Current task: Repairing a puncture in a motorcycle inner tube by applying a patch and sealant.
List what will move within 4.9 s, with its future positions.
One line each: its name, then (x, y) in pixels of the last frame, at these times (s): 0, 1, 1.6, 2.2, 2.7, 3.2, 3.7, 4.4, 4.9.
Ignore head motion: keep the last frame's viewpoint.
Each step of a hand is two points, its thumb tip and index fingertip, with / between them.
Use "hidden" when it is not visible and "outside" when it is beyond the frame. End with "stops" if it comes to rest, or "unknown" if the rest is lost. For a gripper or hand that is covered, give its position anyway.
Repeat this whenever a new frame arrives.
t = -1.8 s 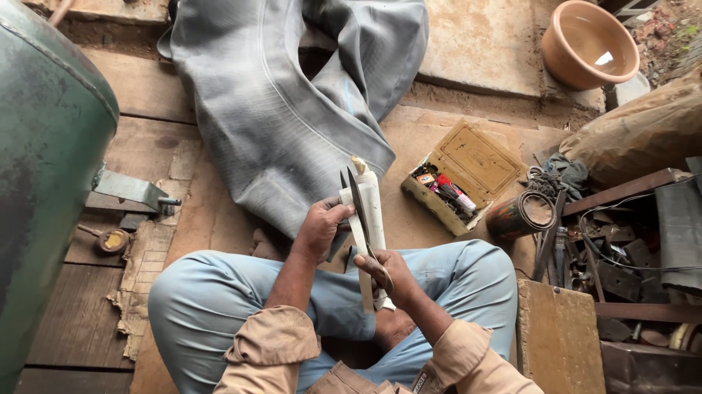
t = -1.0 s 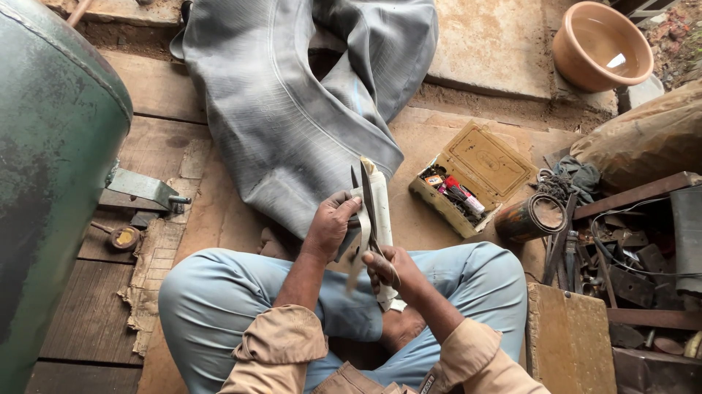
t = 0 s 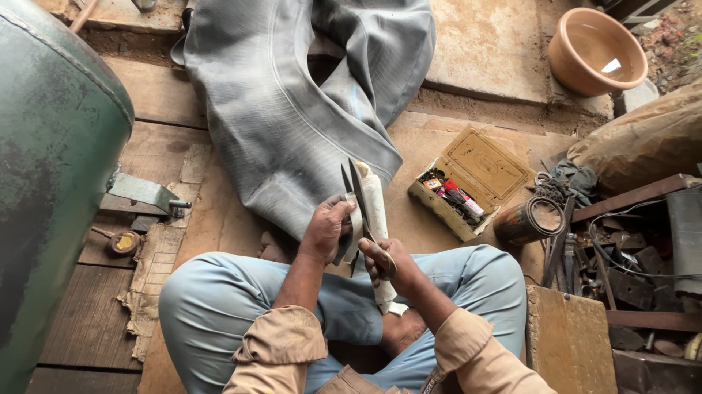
large brass-handled scissors: (366, 230) (415, 213) (528, 236) (568, 278) stops
white roll of patch rubber: (375, 227) (375, 227) (375, 227) (375, 227) (375, 227) (375, 227) (404, 249) (616, 298) (614, 293)
white-backed patch strip: (352, 228) (367, 225) (391, 248) (390, 249) (388, 252) (385, 253) (378, 253) (395, 254) (384, 254)
left hand: (351, 202)/(361, 202) (364, 223)/(377, 215) (392, 244)/(394, 248) (391, 243)/(398, 247) (389, 247)/(395, 253) (384, 246)/(390, 251) (372, 245)/(377, 248) (394, 240)/(398, 248) (383, 240)/(386, 249)
right hand: (364, 242)/(373, 265) (425, 217)/(403, 240) (523, 233)/(509, 231) (509, 233)/(507, 222) (406, 216)/(407, 201) (397, 285)/(399, 261) (391, 244)/(413, 233) (605, 297)/(590, 291) (617, 283)/(610, 284)

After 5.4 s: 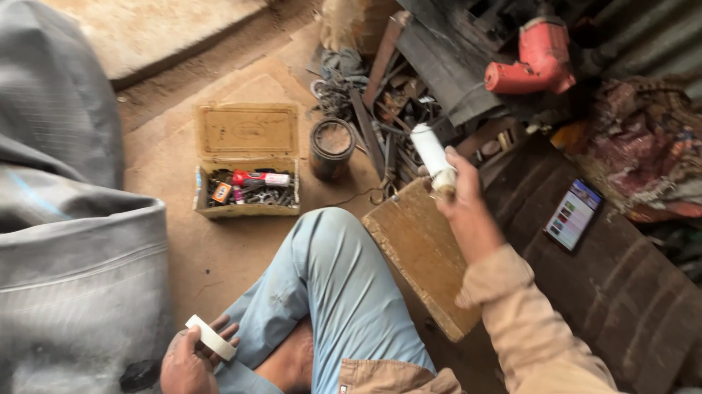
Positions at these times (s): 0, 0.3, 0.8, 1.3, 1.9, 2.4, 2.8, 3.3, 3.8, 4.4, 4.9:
white roll of patch rubber: (433, 159) (484, 175) (438, 172) stops
white-backed patch strip: (211, 337) (212, 338) (204, 351) (156, 361) (149, 350) (150, 349) (173, 346) (173, 343) (183, 334) (192, 334) (189, 337)
yellowish hinged tool box: (248, 164) (248, 164) (248, 164) (248, 164) (248, 164) (248, 164) (232, 201) (242, 193) stops
rusty round tin can: (331, 148) (331, 148) (331, 148) (331, 148) (331, 148) (331, 148) (331, 148) (331, 148) (322, 152) (327, 146) (335, 132)
left hand: (193, 330)/(204, 324) (193, 331)/(207, 324) (185, 347)/(204, 335) (154, 355)/(159, 344) (147, 348)/(153, 338) (149, 348)/(155, 334) (165, 344)/(174, 328) (169, 342)/(176, 327) (178, 329)/(185, 316) (187, 328)/(191, 315) (185, 328)/(187, 316)
right hand: (449, 156)/(439, 147) (525, 163)/(490, 163) (416, 161)/(415, 151) (302, 172)/(298, 167) (269, 97)/(285, 103) (269, 168)/(271, 154) (233, 223)/(233, 207) (238, 231)/(230, 166) (315, 168)/(317, 117) (321, 165)/(339, 106) (337, 148)/(355, 84)

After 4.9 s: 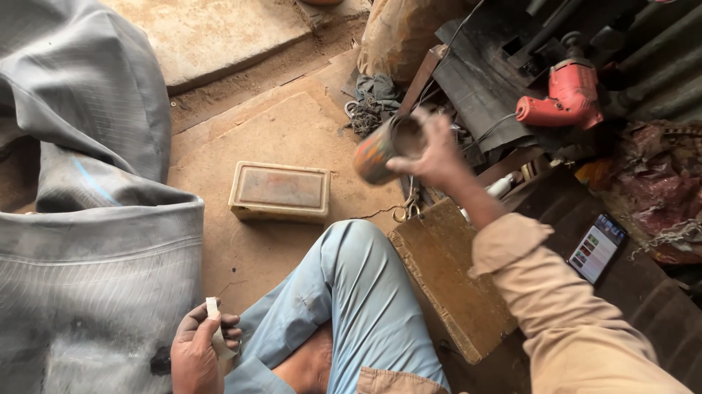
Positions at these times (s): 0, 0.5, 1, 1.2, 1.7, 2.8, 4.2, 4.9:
white-backed patch strip: (216, 325) (213, 325) (219, 317) (224, 322) (222, 322) (227, 318) (191, 366) (217, 378)
yellowish hinged tool box: (281, 192) (281, 192) (281, 192) (281, 192) (281, 192) (309, 180) (360, 172) (360, 172)
rusty round tin can: (388, 150) (415, 173) (463, 129) (456, 110) (448, 98) (427, 115) stops
left hand: (214, 316)/(216, 304) (210, 315)/(213, 306) (220, 313)/(219, 303) (224, 316)/(220, 308) (224, 320)/(219, 311) (230, 315)/(228, 302) (186, 364)/(199, 363) (213, 376)/(220, 370)
right hand: (390, 167)/(418, 108) (417, 154)/(448, 141) (444, 141)/(481, 101) (453, 110)/(478, 99) (441, 102)/(450, 93) (312, 211)/(320, 154) (189, 382)/(174, 376) (234, 378)/(228, 370)

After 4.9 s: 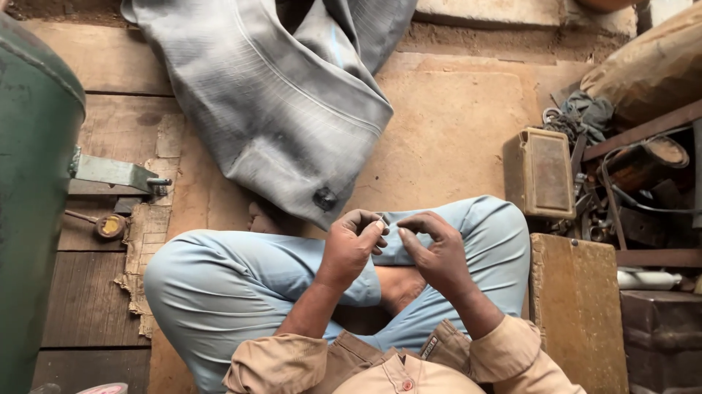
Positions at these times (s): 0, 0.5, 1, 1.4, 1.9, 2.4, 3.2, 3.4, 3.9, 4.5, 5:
large brass-handled scissors: hidden hidden hidden hidden hidden hidden (552, 218) (567, 220) (548, 221) (496, 252) (478, 260)
white-backed patch strip: (381, 227) (394, 233) (396, 232) (393, 231) (392, 236) (388, 216) (368, 222) (376, 225) (375, 228) (352, 267) (354, 276)
small black rubber patch: hidden hidden (404, 231) (405, 230) (401, 232) (397, 207) (377, 212) (383, 215) (382, 209) (374, 218) (384, 226)
left hand: (380, 222)/(384, 224) (392, 234)/(391, 232) (392, 235)/(394, 235) (385, 230)/(385, 232) (396, 238)/(389, 237) (388, 217)/(387, 216) (369, 223)/(366, 221) (376, 225)/(375, 225) (375, 218)/(376, 217) (369, 225)/(371, 227) (378, 233)/(379, 235)
right hand: (404, 231)/(402, 223) (397, 238)/(400, 232) (408, 231)/(407, 230) (413, 229)/(410, 230) (407, 231)/(402, 229) (565, 219)/(577, 225) (558, 217)/(556, 224) (571, 210)/(568, 214) (557, 235)/(553, 226) (539, 274)/(521, 279) (503, 291)/(448, 287)

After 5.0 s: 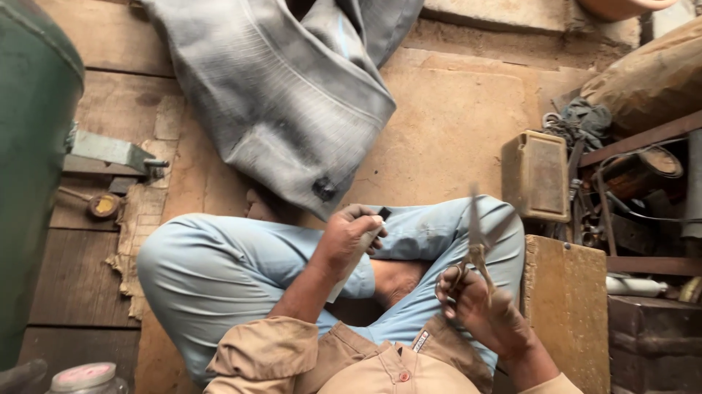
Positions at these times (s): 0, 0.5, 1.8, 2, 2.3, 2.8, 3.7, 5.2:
large brass-handled scissors: (475, 252) (427, 257) (421, 256) (421, 257) (422, 258) (433, 264) (507, 260) (520, 268)
white-backed patch strip: (352, 260) (361, 265) (365, 270) (364, 271) (364, 271) (369, 272) (417, 255) (411, 249)
small black rubber patch: (384, 212) (392, 221) (404, 229) (406, 230) (406, 232) (441, 231) (495, 231) (456, 213)
left hand: (377, 219)/(378, 222) (386, 226)/(388, 226) (398, 232)/(399, 234) (399, 233)/(399, 235) (401, 234)/(401, 237) (404, 243)/(410, 242) (445, 231)/(442, 216) (307, 193)/(304, 197)
right hand: (498, 279)/(444, 275) (413, 295)/(433, 275) (410, 299)/(437, 273) (410, 300)/(438, 275) (411, 299)/(439, 276) (426, 298)/(454, 285) (518, 298)/(543, 282) (463, 220)/(466, 214)

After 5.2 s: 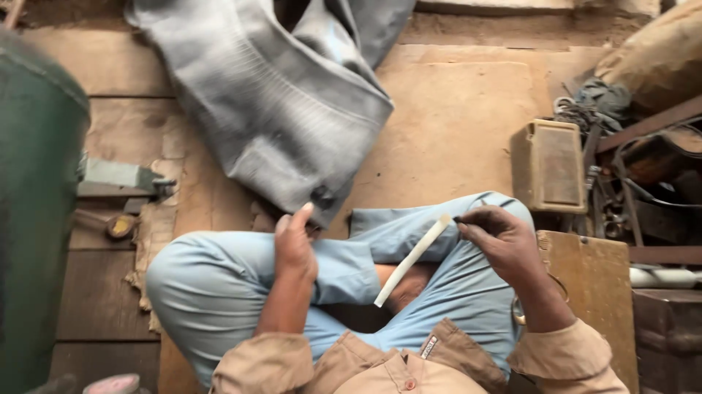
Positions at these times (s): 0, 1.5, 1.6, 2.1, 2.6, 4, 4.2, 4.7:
large brass-handled scissors: (537, 291) (537, 291) (537, 291) (537, 291) (537, 291) (508, 252) (516, 244) (388, 230)
large grey inner tube: (283, 77) (293, 92) (294, 92) (292, 90) (291, 88) (283, 95) (278, 94) (290, 84)
small black rubber patch: (457, 220) (335, 207) (334, 206) (330, 203) (337, 203) (324, 200) (321, 201) (329, 198)
left hand: (307, 207)/(305, 211) (307, 191)/(318, 190) (310, 192)/(318, 192) (318, 194)/(321, 197) (327, 196)/(326, 193) (307, 196)/(310, 190) (290, 194)/(306, 188) (306, 192)/(321, 190)
right hand: (463, 227)/(466, 221) (341, 203)/(344, 205) (340, 203)/(344, 205) (338, 201)/(341, 204) (346, 203)/(350, 205) (487, 259)/(506, 239) (501, 243)/(504, 236) (356, 223)/(366, 226)

